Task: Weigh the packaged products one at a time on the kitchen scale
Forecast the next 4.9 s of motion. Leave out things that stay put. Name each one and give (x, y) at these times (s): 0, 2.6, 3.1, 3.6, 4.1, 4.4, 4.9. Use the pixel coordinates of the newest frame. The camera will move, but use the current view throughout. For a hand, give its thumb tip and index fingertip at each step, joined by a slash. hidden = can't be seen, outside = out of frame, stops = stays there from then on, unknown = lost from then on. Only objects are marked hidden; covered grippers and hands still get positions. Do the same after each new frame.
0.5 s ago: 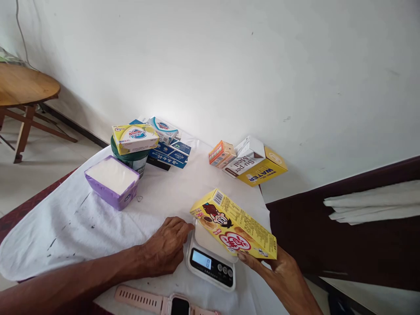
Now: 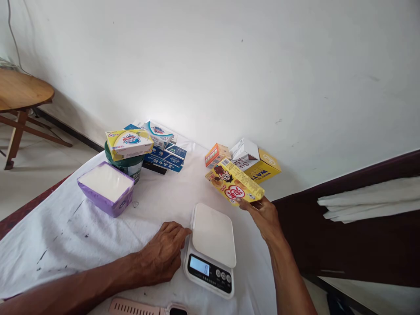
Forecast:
yellow cartoon snack box: (234, 184) (204, 153) stops
purple tissue pack: (106, 188) (222, 213) (238, 233) (228, 225) (228, 225) (204, 218) (227, 179)
white digital kitchen scale: (211, 249) (211, 249) (211, 249) (204, 247) (182, 241) stops
left hand: (173, 254)/(196, 238) (177, 250)/(193, 240) (176, 249)/(195, 236) (174, 234)/(187, 216) (165, 209)/(172, 192) stops
right hand: (236, 199)/(242, 191) (205, 234)/(228, 215) (249, 259)/(255, 234) unknown

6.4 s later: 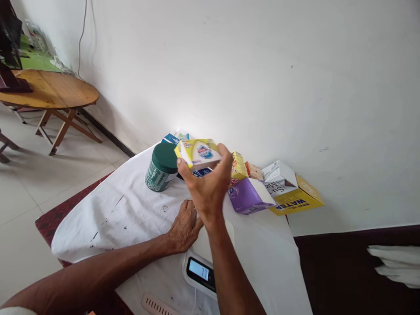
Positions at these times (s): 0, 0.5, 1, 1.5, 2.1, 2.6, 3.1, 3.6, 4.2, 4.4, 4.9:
yellow and white soap box: (199, 154) (223, 237) (222, 241) (220, 240) (274, 185) (254, 166) (254, 164) (258, 168) stops
blue and white soap box: (196, 145) (196, 145) (196, 145) (196, 145) (196, 145) (196, 145) (196, 145) (193, 144) (227, 181) (223, 232) (297, 175)
left hand: (204, 216)/(204, 210) (193, 203)/(194, 200) (195, 203)/(194, 200) (199, 204)/(196, 200) (199, 204)/(196, 201) (201, 205)/(198, 201) (201, 206)/(198, 202) (199, 207)/(197, 202) (196, 205)/(196, 201) (197, 204)/(196, 200) (200, 204)/(197, 201)
right hand: (180, 161)/(215, 143) (211, 244)/(238, 224) (232, 252)/(256, 230) (210, 251)/(235, 225) (267, 183)/(287, 179) (252, 161)/(271, 164) (249, 156)/(262, 155) (186, 150)/(197, 138) (215, 185)/(228, 173) (216, 235)/(225, 218) (223, 263)/(236, 233)

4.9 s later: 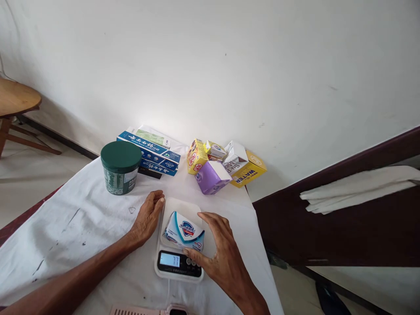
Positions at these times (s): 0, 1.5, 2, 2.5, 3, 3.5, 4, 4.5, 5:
green lidded tub: (121, 168) (121, 168) (121, 168) (121, 168) (170, 172) (201, 207) (201, 208) (215, 216) (247, 188)
right hand: (188, 246)/(196, 215) (236, 146)/(253, 138) (119, 186)/(145, 153) (100, 170)/(133, 148) (152, 181)/(187, 150) (190, 214)/(221, 188) (189, 228)/(220, 198) (200, 232)/(214, 216) (231, 190)/(253, 192)

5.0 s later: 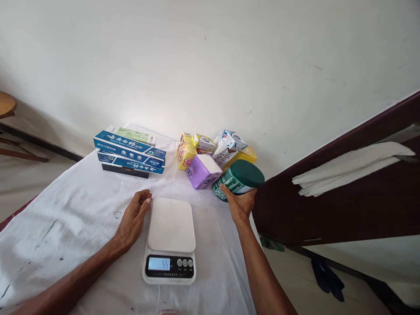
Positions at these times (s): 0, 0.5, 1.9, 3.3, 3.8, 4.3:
green lidded tub: (237, 180) (232, 173) stops
blue toothpaste box: (130, 147) (130, 147) (169, 202) (237, 239) (239, 244) (230, 257)
left hand: (149, 197)/(150, 194) (149, 197)/(150, 194) (138, 193)/(146, 194) (145, 191)/(148, 190) stops
right hand: (220, 184)/(243, 184) (217, 184)/(235, 182) (175, 217)/(191, 201) (233, 243)/(244, 232) (235, 248)/(252, 238) (148, 188)/(152, 171)

